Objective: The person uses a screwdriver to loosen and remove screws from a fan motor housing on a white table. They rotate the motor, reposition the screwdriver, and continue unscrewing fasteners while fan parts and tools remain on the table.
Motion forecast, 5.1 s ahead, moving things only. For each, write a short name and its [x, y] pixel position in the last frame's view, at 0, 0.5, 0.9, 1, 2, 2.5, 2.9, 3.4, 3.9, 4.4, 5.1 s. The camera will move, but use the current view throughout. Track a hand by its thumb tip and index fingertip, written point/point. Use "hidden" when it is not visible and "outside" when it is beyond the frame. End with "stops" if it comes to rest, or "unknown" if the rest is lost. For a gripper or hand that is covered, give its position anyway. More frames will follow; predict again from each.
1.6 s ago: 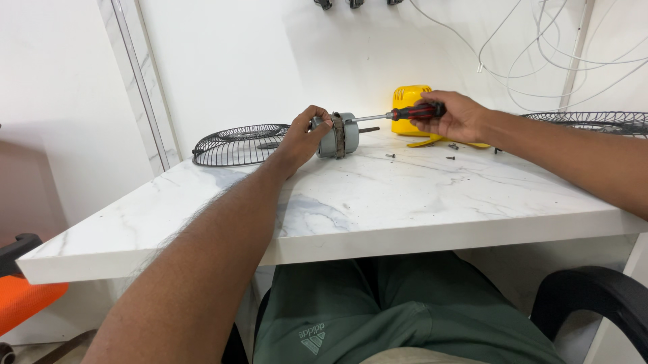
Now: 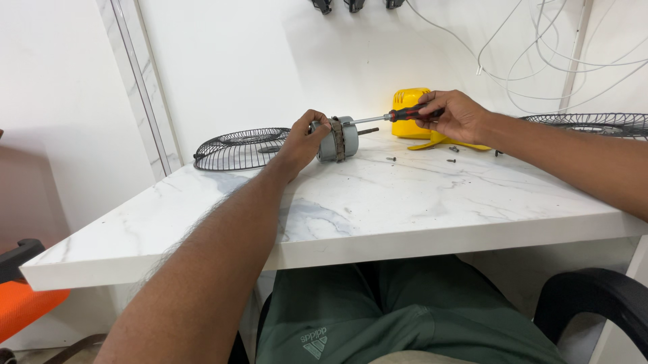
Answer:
right hand: [420, 108]/[421, 101] [426, 102]/[420, 110] [423, 111]/[415, 109] [425, 112]/[416, 105] [417, 98]/[423, 118] [421, 95]/[421, 105] [425, 100]/[419, 104] [420, 106]/[420, 119] [427, 101]/[426, 115] [426, 105]/[421, 114] [422, 99]/[427, 121]

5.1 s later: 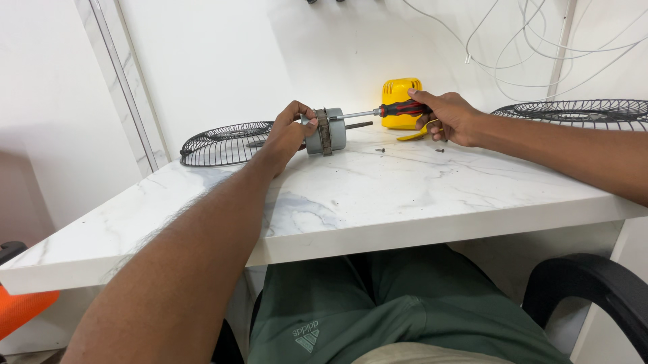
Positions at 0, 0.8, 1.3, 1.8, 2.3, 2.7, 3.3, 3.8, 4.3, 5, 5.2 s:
right hand: [412, 92]/[418, 114] [416, 102]/[415, 105] [414, 108]/[408, 102] [417, 93]/[414, 108] [418, 93]/[416, 113] [420, 93]/[417, 104] [416, 98]/[410, 113] [413, 97]/[411, 101] [416, 107]/[414, 95] [414, 104]/[408, 110] [413, 104]/[407, 110]

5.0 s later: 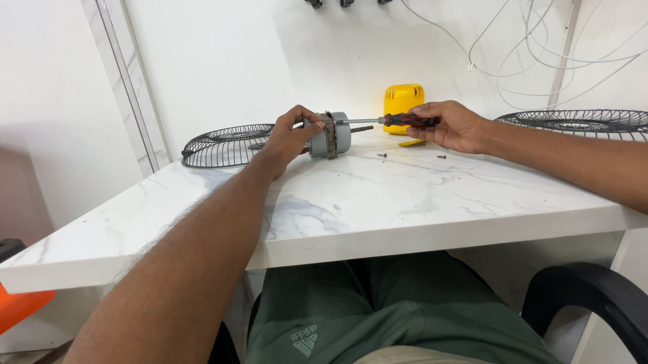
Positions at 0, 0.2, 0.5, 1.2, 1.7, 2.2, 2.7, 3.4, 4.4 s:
red and black screwdriver: [393, 119] [394, 118] [395, 119] [395, 119] [395, 117] [395, 119] [395, 118] [395, 119] [402, 138]
right hand: [418, 107]/[412, 114] [417, 108]/[411, 114] [418, 102]/[414, 118] [421, 109]/[414, 116] [422, 113]/[415, 110] [418, 111]/[415, 115] [419, 112]/[415, 112] [416, 108]/[416, 119] [420, 113]/[427, 123]

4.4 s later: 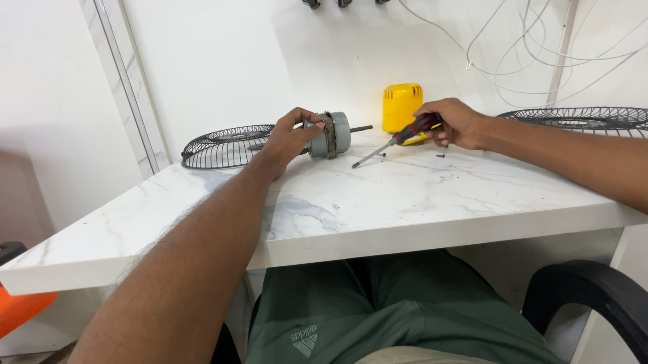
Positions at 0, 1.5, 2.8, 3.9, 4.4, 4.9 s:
red and black screwdriver: [400, 138] [384, 157] stops
gray fan motor: [328, 134] [332, 134] [342, 132] [339, 132] stops
left hand: [322, 125]/[318, 126] [339, 150]/[320, 116] [345, 159]/[329, 109] [346, 152]/[330, 107] [342, 129]/[331, 115] [340, 127]/[336, 113]
right hand: [417, 112]/[425, 122] [349, 136]/[343, 109] [358, 159]/[348, 116] [355, 153]/[352, 112] [350, 148]/[350, 112] [348, 146]/[352, 115]

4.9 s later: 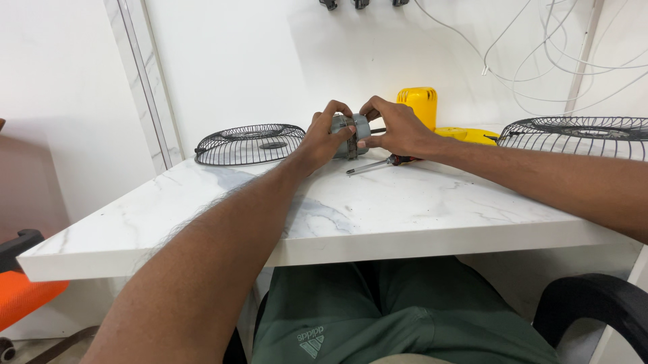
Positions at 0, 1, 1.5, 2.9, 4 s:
red and black screwdriver: [396, 160] [396, 160] [395, 145] [400, 116] [402, 120]
left hand: [352, 129]/[348, 115] [342, 125]/[339, 124] [343, 124]/[340, 123] [334, 123]/[330, 124] [334, 124]/[332, 125]
right hand: [360, 148]/[364, 117] [385, 131]/[382, 126] [404, 153]/[393, 149] [406, 121]/[397, 120] [409, 128]/[400, 119]

